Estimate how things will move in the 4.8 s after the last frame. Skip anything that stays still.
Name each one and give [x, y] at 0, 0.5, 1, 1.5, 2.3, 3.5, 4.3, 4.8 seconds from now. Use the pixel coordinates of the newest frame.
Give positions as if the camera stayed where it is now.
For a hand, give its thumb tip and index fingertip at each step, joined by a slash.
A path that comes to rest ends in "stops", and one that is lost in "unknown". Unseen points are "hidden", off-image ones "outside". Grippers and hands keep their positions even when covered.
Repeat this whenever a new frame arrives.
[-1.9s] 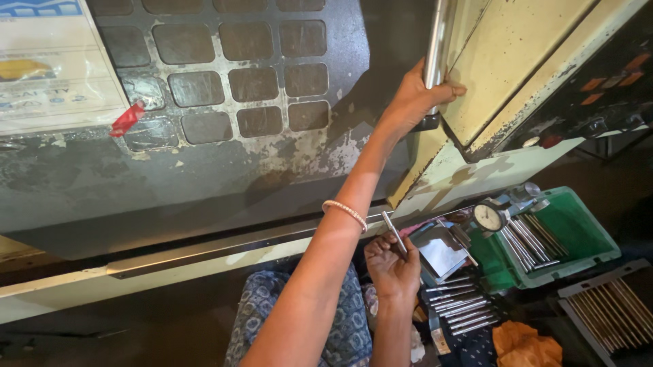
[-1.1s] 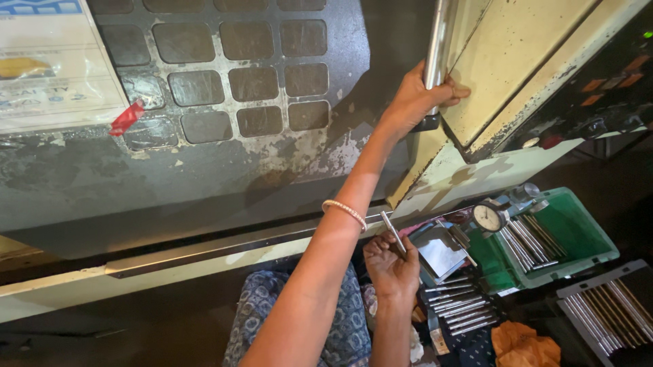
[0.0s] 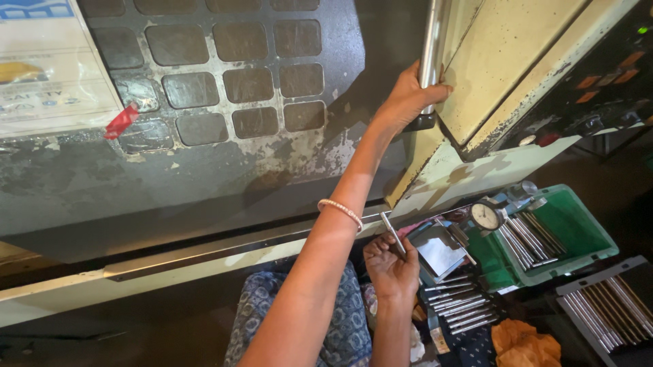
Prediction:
steel rod: [394, 233] [396, 242] [408, 242] [406, 264] [436, 266] [462, 355] [453, 340] [440, 320]
left hand: [453, 88]/[442, 74] [452, 99]/[448, 85] [475, 90]/[468, 68] [484, 111]/[471, 89] [511, 113]/[501, 95] [528, 153]/[507, 148] [520, 147]/[503, 144] [510, 133]/[495, 133]
right hand: [407, 238]/[397, 239] [410, 248]/[400, 250] [420, 248]/[412, 250] [420, 269]/[411, 273] [452, 271]/[441, 275] [481, 363]/outside [471, 345]/[460, 348] [456, 323]/[443, 325]

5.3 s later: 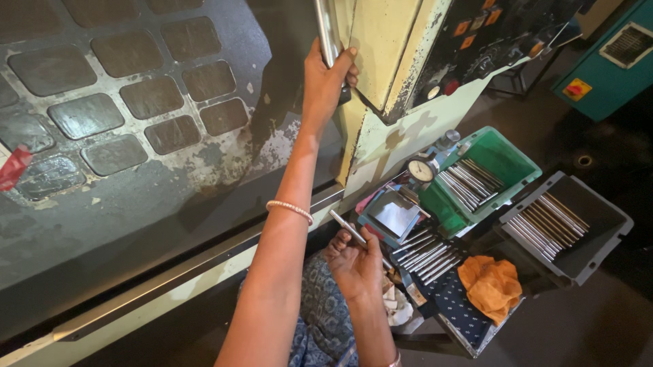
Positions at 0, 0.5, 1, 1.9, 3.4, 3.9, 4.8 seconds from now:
grey sliding machine door with window grid: [172, 135] [172, 135] [172, 135] [159, 145] outside outside outside
steel rod: [349, 227] [353, 232] [352, 242] [349, 249] [94, 200] [40, 135] [34, 123]
steel rod: hidden hidden hidden hidden [31, 133] [31, 133] [48, 125]
left hand: [353, 48]/[345, 51] [359, 51]/[350, 54] [353, 55]/[345, 58] [337, 62]/[330, 62] outside outside outside
right hand: [365, 229]/[352, 232] [367, 232]/[355, 235] [361, 238]/[350, 242] [361, 245]/[347, 249] [63, 167]/[69, 189] [7, 110]/[9, 123] outside/[7, 131]

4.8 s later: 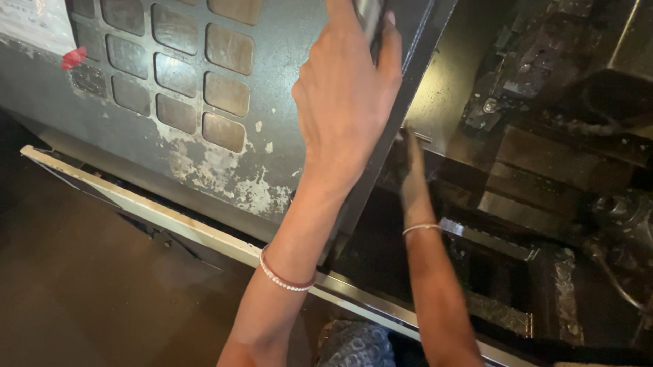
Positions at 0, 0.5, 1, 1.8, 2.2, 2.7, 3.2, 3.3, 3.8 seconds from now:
grey sliding machine door with window grid: [177, 113] [177, 114] [177, 112] [177, 116] [171, 124] [171, 136] [267, 179] [305, 192] [490, 253]
steel rod: [419, 140] [427, 142] [430, 135] [430, 139] [401, 223] [451, 362] outside outside outside
left hand: [390, 24]/[347, 10] [389, 23]/[356, 31] [389, 27]/[363, 38] [392, 30]/[360, 30] [404, 57]/[379, 44] [381, 190]/[373, 151] [556, 258]/[525, 212] [627, 280]/[586, 228] outside
right hand: [411, 118]/[397, 128] [414, 129]/[422, 128] [414, 128]/[419, 130] [415, 128]/[424, 129] [407, 196]/[406, 196] [471, 342]/[462, 344] outside outside outside

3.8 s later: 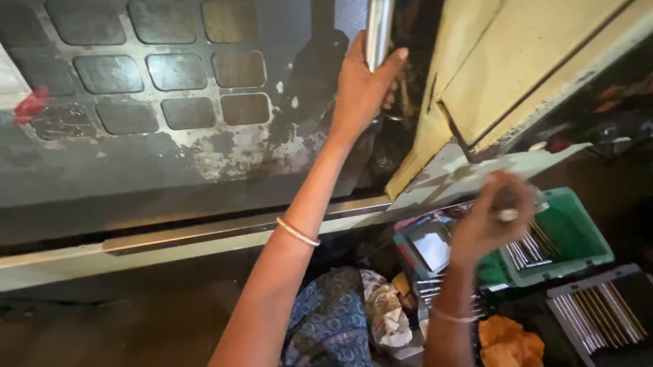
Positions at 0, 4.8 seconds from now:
grey sliding machine door with window grid: [189, 113] [234, 103]
steel rod: [506, 214] [446, 231]
right hand: [491, 176]/[498, 173] [431, 234]/[435, 230]

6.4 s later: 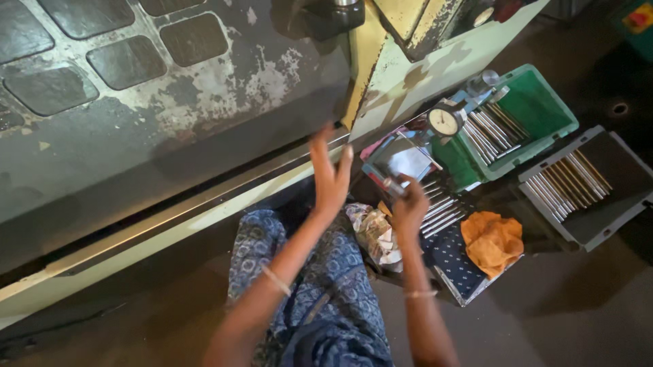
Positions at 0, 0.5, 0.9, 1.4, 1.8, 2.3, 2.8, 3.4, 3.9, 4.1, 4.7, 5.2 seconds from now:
steel rod: [397, 189] [349, 229] [340, 228] [327, 247] [341, 254] [336, 260] [338, 279] [330, 243] [318, 243] [318, 243] [332, 227] [295, 261]
small slotted metal snap gauge: hidden [321, 222] [317, 240] [330, 249] [333, 251] [306, 227] [280, 268] [314, 248] [308, 246] [312, 249] [311, 263] [300, 244]
left hand: [351, 148]/[333, 125] [301, 206]/[308, 218] [307, 230]/[325, 233] [319, 236]/[332, 239] [322, 239]/[334, 244] [296, 229]/[309, 219] [262, 230]/[285, 250] [297, 238]/[314, 249] [293, 230]/[309, 248] [299, 230]/[309, 248] [298, 236]/[311, 249] [264, 229]/[307, 227]
right hand: [395, 195]/[398, 177] [331, 232]/[331, 226] [348, 242]/[342, 234] [339, 258]/[336, 258] [326, 270]/[331, 260] [316, 261]/[315, 260] [323, 258]/[327, 247] [346, 252]/[343, 240] [332, 262]/[331, 245] [328, 262]/[327, 249] [322, 246]/[322, 247] [296, 267]/[308, 258]

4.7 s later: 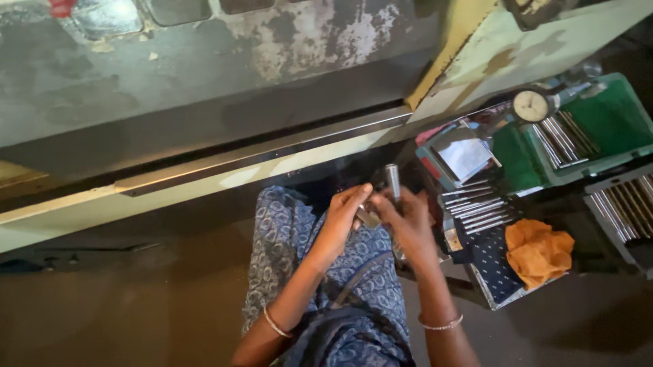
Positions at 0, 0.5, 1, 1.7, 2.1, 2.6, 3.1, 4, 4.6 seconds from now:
steel rod: [394, 185] [355, 206] [416, 175] [492, 128] [561, 136] stops
small slotted metal snap gauge: [366, 215] [356, 197] hidden hidden hidden hidden hidden hidden hidden
steel rod: hidden hidden hidden hidden hidden [492, 181] [492, 181] [494, 190] [449, 202]
left hand: [359, 186]/[368, 203] [326, 176]/[367, 181] [366, 179]/[374, 168] [375, 187]/[379, 183] [404, 187]/[410, 186] [436, 201]/[441, 200] [456, 179]/[450, 182] [443, 176]/[437, 179] [441, 206]/[438, 182]
right hand: [381, 200]/[380, 201] [357, 211]/[369, 205] [421, 196]/[426, 178] [491, 136]/[501, 128] [561, 140]/[571, 133] [562, 120]/[560, 126] [501, 162]/[508, 167] [515, 189]/[528, 189] [475, 204]/[467, 198]

